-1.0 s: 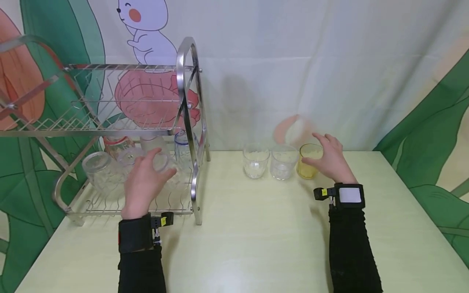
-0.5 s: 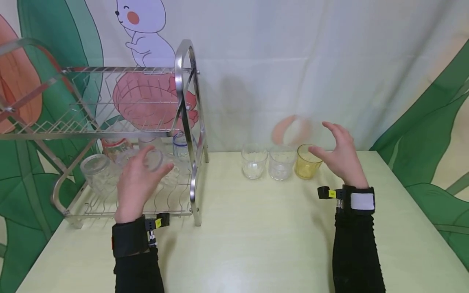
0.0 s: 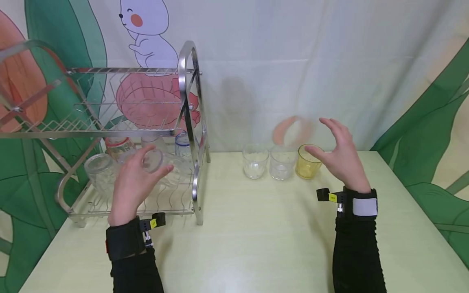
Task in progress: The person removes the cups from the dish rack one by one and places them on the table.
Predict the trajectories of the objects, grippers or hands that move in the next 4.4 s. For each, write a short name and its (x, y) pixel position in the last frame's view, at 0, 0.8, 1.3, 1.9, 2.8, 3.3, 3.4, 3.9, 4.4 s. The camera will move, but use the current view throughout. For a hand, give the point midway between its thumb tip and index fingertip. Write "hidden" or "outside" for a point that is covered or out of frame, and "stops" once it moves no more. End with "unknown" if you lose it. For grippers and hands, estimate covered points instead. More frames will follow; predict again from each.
smooth clear glass tumbler: (166, 168) (156, 167) (163, 170) (201, 167) (231, 155) (237, 159) (237, 159) (241, 157) (250, 156)
left hand: (166, 154) (155, 154) (156, 158) (186, 159) (208, 151) (216, 151) (216, 151) (220, 151) (226, 148)
right hand: (299, 135) (287, 133) (286, 136) (261, 151) (246, 158) (244, 159) (245, 158) (245, 155) (255, 154)

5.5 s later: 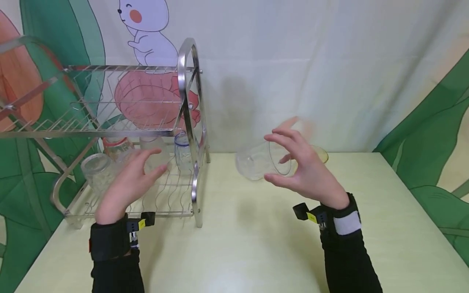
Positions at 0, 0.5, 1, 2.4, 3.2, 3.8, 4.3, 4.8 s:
smooth clear glass tumbler: (263, 159) (254, 177) (254, 184) (250, 182) (251, 184) (263, 183) stops
faceted clear glass tumbler: (130, 163) (130, 163) (130, 163) (139, 167) (139, 169) (144, 170) (147, 168) (155, 170)
left hand: (167, 156) (152, 157) (147, 155) (147, 154) (147, 154) (145, 154) (144, 150) (145, 146)
right hand: (257, 157) (249, 169) (248, 177) (242, 177) (240, 177) (241, 172) (242, 169) (238, 171)

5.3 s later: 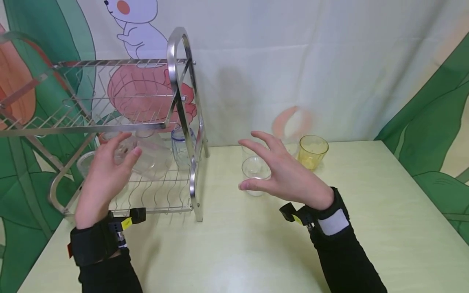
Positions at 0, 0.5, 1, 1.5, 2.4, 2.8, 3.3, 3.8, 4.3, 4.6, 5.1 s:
faceted clear glass tumbler: (145, 159) (150, 159) (154, 158) (158, 160) (168, 159) (177, 158) (185, 158) (199, 153) (229, 147) (252, 142) (271, 143)
left hand: (141, 139) (142, 140) (144, 140) (143, 140) (153, 140) (163, 142) (169, 141) (175, 141) (168, 145) (161, 150) (142, 150)
right hand: (234, 163) (225, 163) (207, 169) (195, 167) (182, 164) (188, 159) (193, 158) (204, 154) (231, 146) (249, 142) (265, 141)

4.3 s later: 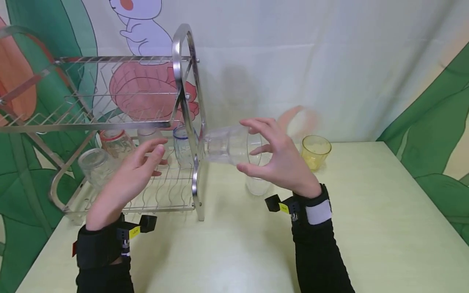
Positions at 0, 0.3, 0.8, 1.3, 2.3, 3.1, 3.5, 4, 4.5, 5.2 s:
faceted clear glass tumbler: (232, 146) (255, 142) (272, 142) (290, 145) (296, 156) (292, 171) (287, 173) stops
tall tapered clear glass: (100, 169) (100, 169) (100, 169) (100, 169) (100, 169) (106, 163) (105, 164) (106, 164) (111, 164) (115, 163)
left hand: (170, 143) (163, 148) (144, 148) (119, 148) (116, 152) (119, 153) stops
right hand: (234, 145) (253, 141) (269, 141) (281, 141) (286, 148) (280, 160) (276, 162) (273, 165) (270, 164) (269, 162)

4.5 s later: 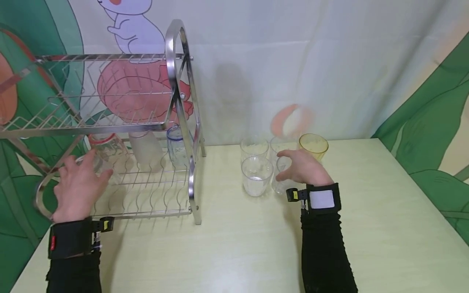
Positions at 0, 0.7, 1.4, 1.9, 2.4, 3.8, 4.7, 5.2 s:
tall tapered clear glass: (102, 173) (104, 172) (109, 170) (114, 166) (124, 163) (152, 167) (193, 168) (211, 159)
left hand: (111, 158) (111, 158) (113, 155) (114, 148) (121, 145) (144, 144) (172, 146) (188, 145)
right hand: (267, 164) (266, 161) (277, 152) (278, 148) (279, 146) (246, 156) (223, 163) (218, 159)

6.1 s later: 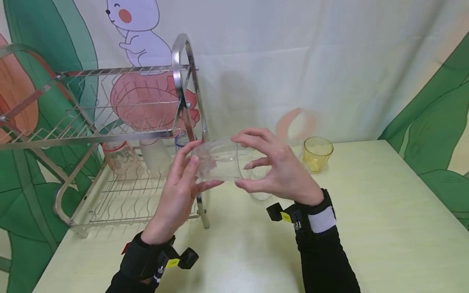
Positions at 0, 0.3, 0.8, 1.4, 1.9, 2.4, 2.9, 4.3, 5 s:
tall tapered clear glass: (222, 160) (228, 161) (243, 158) (282, 153) (291, 156) (305, 163) (321, 169) (323, 174) (321, 175)
left hand: (200, 148) (200, 147) (181, 147) (180, 144) (182, 136) (188, 141) (190, 148) (191, 144) (191, 141)
right hand: (230, 160) (235, 160) (245, 158) (270, 152) (281, 155) (289, 163) (306, 168) (305, 172) (304, 172)

